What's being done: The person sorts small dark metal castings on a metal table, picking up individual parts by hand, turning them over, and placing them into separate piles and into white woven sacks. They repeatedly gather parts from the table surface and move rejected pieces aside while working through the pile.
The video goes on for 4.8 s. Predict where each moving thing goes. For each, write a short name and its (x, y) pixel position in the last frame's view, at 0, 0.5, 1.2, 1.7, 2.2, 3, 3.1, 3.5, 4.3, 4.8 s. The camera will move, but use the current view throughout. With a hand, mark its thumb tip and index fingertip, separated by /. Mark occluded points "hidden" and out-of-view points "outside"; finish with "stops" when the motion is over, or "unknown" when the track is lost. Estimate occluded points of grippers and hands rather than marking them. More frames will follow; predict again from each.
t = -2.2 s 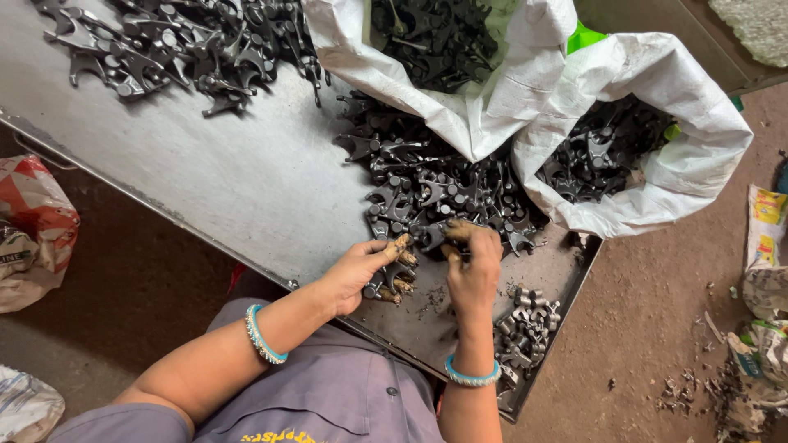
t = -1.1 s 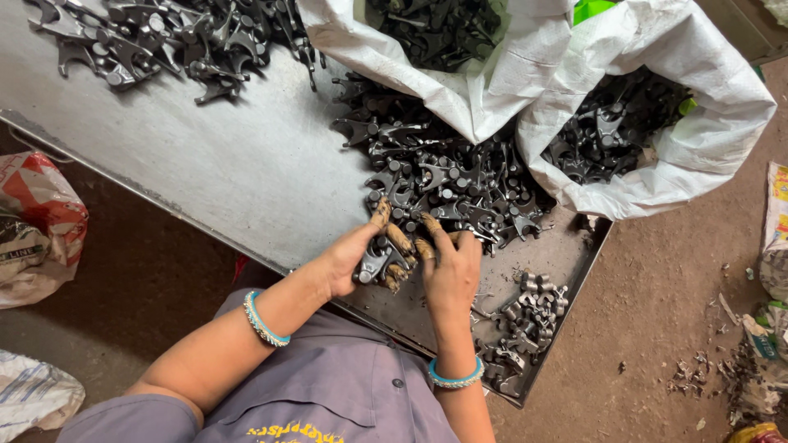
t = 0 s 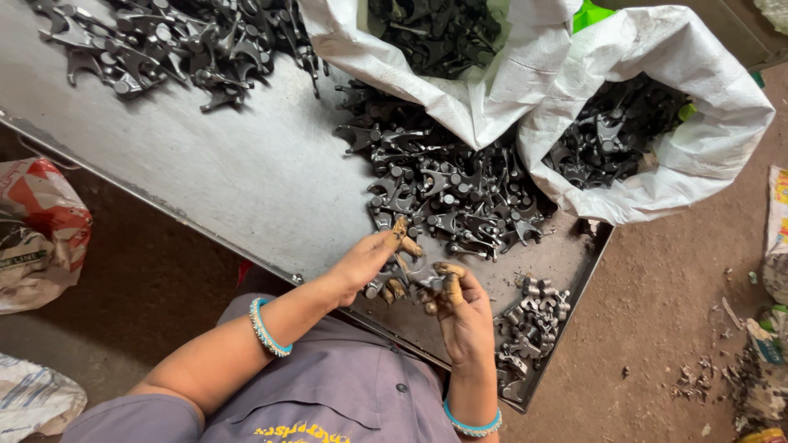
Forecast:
bunch of dark metal fork castings: (388, 276) (417, 166) hidden hidden hidden hidden hidden hidden hidden hidden
bunch of dark metal fork castings: hidden hidden (372, 225) (350, 226) (378, 252) (360, 250) (371, 252) (378, 264) (364, 243) (376, 248)
dark metal fork casting: hidden (403, 236) (419, 254) hidden hidden hidden hidden hidden hidden hidden
dark metal fork casting: hidden hidden hidden (404, 230) (440, 276) hidden hidden hidden hidden hidden
dark metal fork casting: hidden hidden hidden hidden hidden hidden hidden hidden (438, 261) (416, 259)
left hand: (405, 230)/(421, 248) (417, 111)/(425, 137) (393, 217)/(398, 222) (379, 226)/(376, 221) (404, 258)/(401, 247) (371, 208)/(387, 221) (379, 212)/(395, 229) (393, 225)/(410, 237) (388, 232)/(392, 222) (380, 218)/(397, 233)
right hand: (447, 281)/(440, 268) (391, 249)/(423, 216) (417, 268)/(432, 248) (397, 243)/(417, 219) (453, 274)/(458, 262) (454, 266)/(455, 254) (463, 268)/(457, 260) (446, 263)/(434, 257) (459, 265)/(454, 262) (439, 262)/(436, 255)

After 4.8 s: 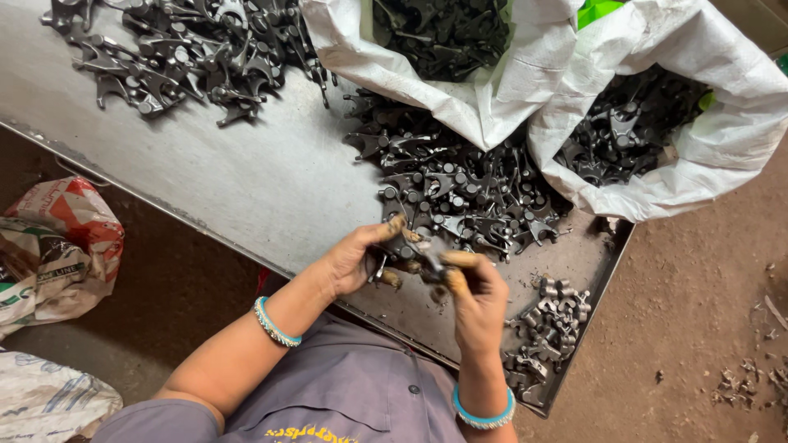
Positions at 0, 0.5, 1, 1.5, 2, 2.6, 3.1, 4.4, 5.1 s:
bunch of dark metal fork castings: (390, 252) (353, 220) (397, 275) (449, 43) hidden hidden hidden hidden hidden
bunch of dark metal fork castings: hidden hidden hidden hidden hidden hidden (386, 225) (376, 210) (381, 225)
dark metal fork casting: hidden (420, 253) (434, 265) hidden hidden hidden hidden hidden hidden
dark metal fork casting: hidden hidden hidden (429, 236) (435, 277) (461, 267) hidden hidden hidden
dark metal fork casting: hidden hidden hidden hidden hidden hidden hidden (411, 253) (447, 271)
left hand: (393, 223)/(411, 237) (345, 188)/(360, 194) (407, 249)/(420, 251) outside/(440, 10) (391, 234)/(394, 185) (414, 249)/(415, 210) (403, 208)/(407, 213) (390, 190)/(399, 186) (399, 215)/(403, 210)
right hand: (454, 265)/(451, 258) (410, 264)/(420, 241) (421, 272)/(437, 257) (418, 244)/(445, 215) (420, 291)/(441, 272) (483, 278)/(469, 269) (435, 250)/(442, 221) (408, 265)/(414, 244) (459, 267)/(458, 252)

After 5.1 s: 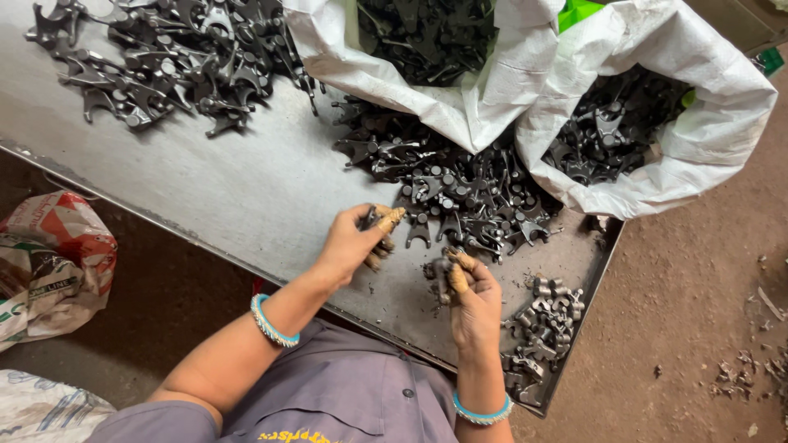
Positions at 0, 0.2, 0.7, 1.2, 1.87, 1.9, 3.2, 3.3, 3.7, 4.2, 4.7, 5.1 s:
bunch of dark metal fork castings: (374, 230) (382, 252) (385, 219) (394, 268) (356, 246) (358, 249) hidden hidden hidden hidden hidden hidden
dark metal fork casting: (442, 273) (420, 229) hidden hidden hidden hidden hidden hidden hidden hidden hidden hidden
dark metal fork casting: (419, 229) (420, 237) (423, 256) (432, 267) hidden hidden hidden hidden hidden hidden hidden hidden
cluster of dark metal fork castings: hidden hidden hidden hidden (386, 146) (386, 146) (379, 142) (378, 144) (390, 179) (398, 181) stops
dark metal fork casting: hidden hidden hidden hidden hidden hidden hidden hidden hidden hidden (428, 250) (458, 279)
left hand: (392, 219)/(396, 214) (383, 214)/(405, 227) (399, 185)/(405, 197) (404, 240)/(413, 257) (363, 212)/(381, 223) (367, 215)/(384, 227) (372, 170)/(358, 103) (368, 170)/(363, 89) (372, 206)/(373, 143) (416, 277)/(426, 233) (405, 293)/(398, 243) (420, 275)/(418, 249)
right hand: (453, 269)/(453, 254) (423, 239)/(432, 223) (410, 267)/(426, 248) (435, 282)/(442, 254) (422, 270)/(439, 248) (425, 274)/(442, 252) (385, 203)/(396, 154) (383, 196)/(389, 143) (392, 234)/(390, 208) (444, 289)/(454, 269) (426, 260)/(437, 237) (450, 291)/(469, 274)

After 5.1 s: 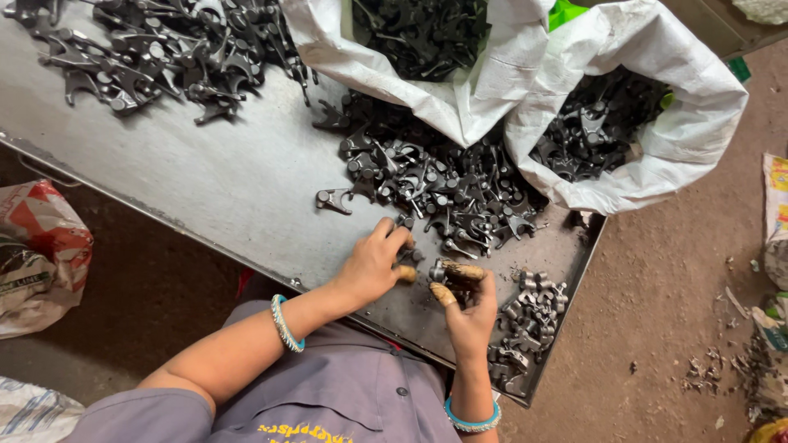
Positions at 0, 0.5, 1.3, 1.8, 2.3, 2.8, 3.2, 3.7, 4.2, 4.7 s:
bunch of dark metal fork castings: (406, 250) (366, 242) (391, 265) (366, 250) (386, 265) (367, 256) (390, 276) (404, 244) hidden hidden
dark metal fork casting: hidden hidden (438, 235) (438, 260) hidden hidden hidden hidden hidden hidden
dark metal fork casting: hidden hidden hidden hidden (449, 255) (460, 268) (451, 275) hidden hidden hidden
dark metal fork casting: hidden hidden hidden hidden hidden hidden hidden hidden (468, 272) (444, 266)
left hand: (408, 270)/(407, 244) (375, 203)/(389, 213) (395, 224)/(412, 250) (373, 213)/(390, 231) (398, 221)/(416, 245) (378, 216)/(395, 234) (403, 241)/(412, 244) (409, 195)/(431, 223) (423, 120)/(434, 112) (415, 245)/(418, 250)
right hand: (438, 286)/(457, 269) (410, 262)/(433, 241) (428, 262)/(441, 246) (456, 265)/(454, 258) (438, 261)/(457, 241) (452, 283)/(470, 270) (479, 282)/(465, 282) (442, 248)/(465, 229) (470, 279)/(485, 263) (470, 265)/(454, 261)

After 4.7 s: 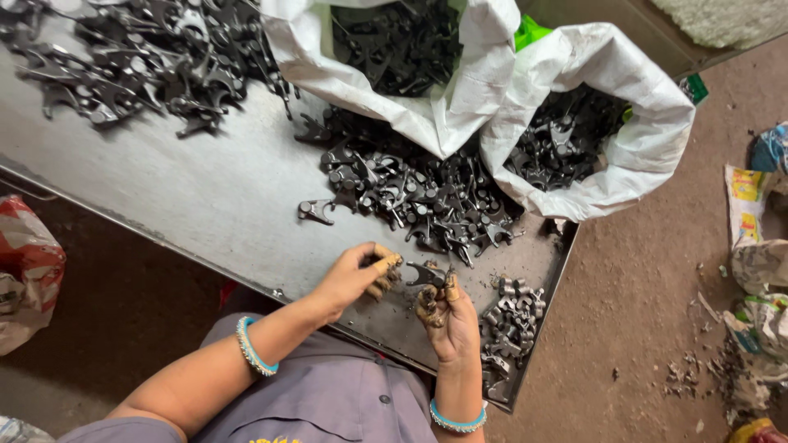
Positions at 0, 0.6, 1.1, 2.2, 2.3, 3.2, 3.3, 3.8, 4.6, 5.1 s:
bunch of dark metal fork castings: hidden (368, 267) (314, 196) hidden hidden (373, 264) (371, 276) (379, 282) (388, 292) (377, 286)
dark metal fork casting: hidden hidden hidden hidden hidden (423, 272) (431, 286) hidden hidden hidden
left hand: (398, 256)/(401, 260) (380, 229)/(394, 238) (334, 159)/(339, 153) (380, 236)/(371, 170) (380, 251)/(372, 176) (371, 222)/(389, 246) (374, 235)/(395, 255) (381, 241)/(400, 260) (382, 248)/(405, 272) (379, 244)/(404, 262)
right hand: (452, 274)/(437, 271) (399, 272)/(407, 253) (385, 249)/(393, 234) (395, 204)/(390, 185) (404, 231)/(406, 215) (445, 282)/(441, 273) (455, 289)/(449, 283) (416, 265)/(440, 244) (445, 279)/(448, 266) (437, 285)/(455, 269)

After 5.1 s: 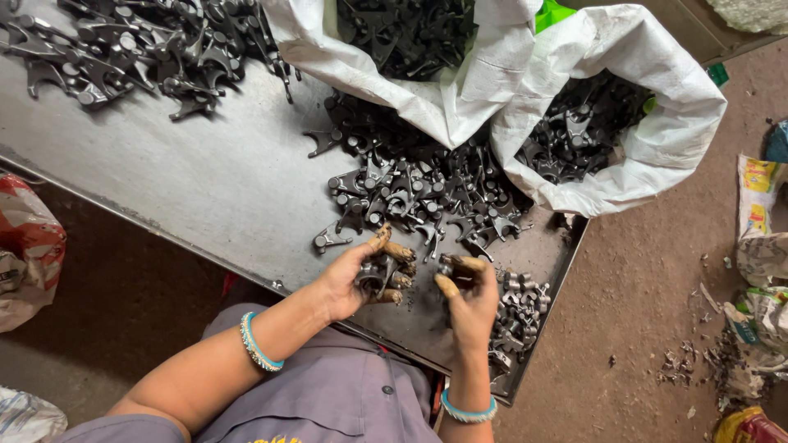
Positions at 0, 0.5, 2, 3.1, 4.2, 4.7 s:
bunch of dark metal fork castings: (379, 276) (390, 294) (409, 25) hidden hidden hidden
bunch of dark metal fork castings: hidden hidden hidden hidden (359, 248) (371, 281)
dark metal fork casting: hidden hidden hidden hidden (431, 274) (406, 267)
left hand: (382, 233)/(407, 251) (398, 249)/(414, 274) (367, 21)/(414, 29) (341, 240)/(324, 189) (357, 252)/(348, 216) (374, 245)/(390, 253)
right hand: (439, 275)/(458, 259) (429, 251)/(448, 238) (396, 286)/(419, 256) (390, 223)/(387, 205) (425, 272)/(436, 270) (419, 267)/(424, 252)

